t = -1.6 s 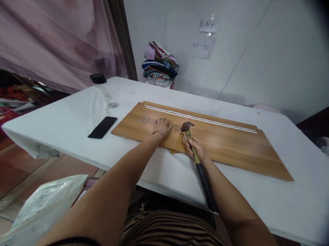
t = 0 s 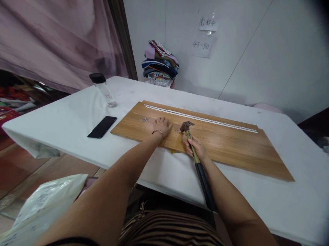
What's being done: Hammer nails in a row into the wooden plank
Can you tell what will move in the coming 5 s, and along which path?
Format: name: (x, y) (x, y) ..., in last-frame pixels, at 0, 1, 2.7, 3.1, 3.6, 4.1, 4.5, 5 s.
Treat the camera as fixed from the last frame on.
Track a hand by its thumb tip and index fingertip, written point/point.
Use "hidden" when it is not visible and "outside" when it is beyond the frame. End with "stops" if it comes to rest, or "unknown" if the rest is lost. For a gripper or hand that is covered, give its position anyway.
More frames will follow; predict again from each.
claw hammer with black grip: (198, 163) (198, 164) (191, 162) (167, 148) (152, 158) (157, 156) stops
left hand: (170, 124)/(169, 123) (171, 124)/(169, 123) (190, 131)/(190, 140) (172, 110)/(171, 122) (177, 126)/(177, 133) (181, 128)/(179, 135) stops
right hand: (187, 140)/(186, 138) (187, 140)/(186, 138) (186, 137)/(184, 127) (199, 129)/(194, 126) (223, 138)/(223, 137) stops

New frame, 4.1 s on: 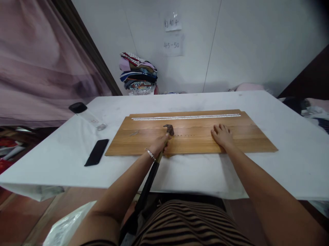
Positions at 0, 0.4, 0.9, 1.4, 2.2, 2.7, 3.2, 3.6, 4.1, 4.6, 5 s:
right hand: (213, 130)/(213, 128) (213, 130)/(213, 128) (213, 130)/(213, 128) (214, 130)/(214, 129) (214, 130)/(215, 129) (215, 130)/(215, 129) (214, 130)/(214, 129) (214, 130)/(214, 129) (214, 130)/(214, 129) (207, 131)/(208, 130) (204, 132)/(205, 130)

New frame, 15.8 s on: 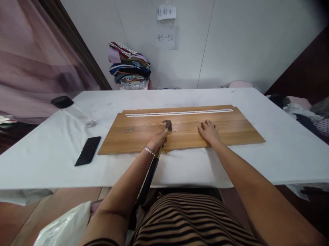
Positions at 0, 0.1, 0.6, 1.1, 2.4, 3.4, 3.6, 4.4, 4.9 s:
claw hammer with black grip: (155, 160) (155, 160) (155, 160) (155, 160) (156, 161) (157, 161) (157, 160) (195, 159) (188, 158)
left hand: (168, 129)/(169, 134) (168, 128)/(170, 133) (169, 129)/(170, 134) (169, 128)/(170, 134) (168, 129)/(170, 134) (168, 128)/(169, 134) (167, 127)/(169, 133) (182, 132)/(183, 136) (156, 132)/(153, 129)
right hand: (200, 127)/(200, 125) (200, 127)/(200, 125) (200, 127)/(200, 125) (200, 127)/(200, 125) (200, 127)/(200, 125) (200, 127)/(200, 125) (200, 127)/(200, 125) (181, 140)/(186, 143) (171, 139)/(176, 142)

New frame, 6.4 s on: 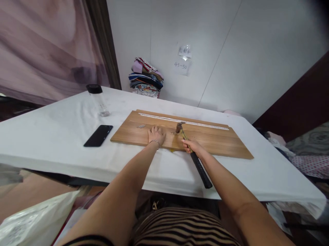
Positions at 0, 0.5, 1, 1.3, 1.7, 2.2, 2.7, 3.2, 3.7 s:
right hand: (178, 140)/(185, 142) (181, 143)/(187, 143) (185, 144)/(187, 142) (184, 143)/(186, 143) (181, 143)/(186, 144) (182, 144)/(182, 141) (179, 142)/(180, 141) (180, 141)/(180, 141) (184, 134)/(182, 136)

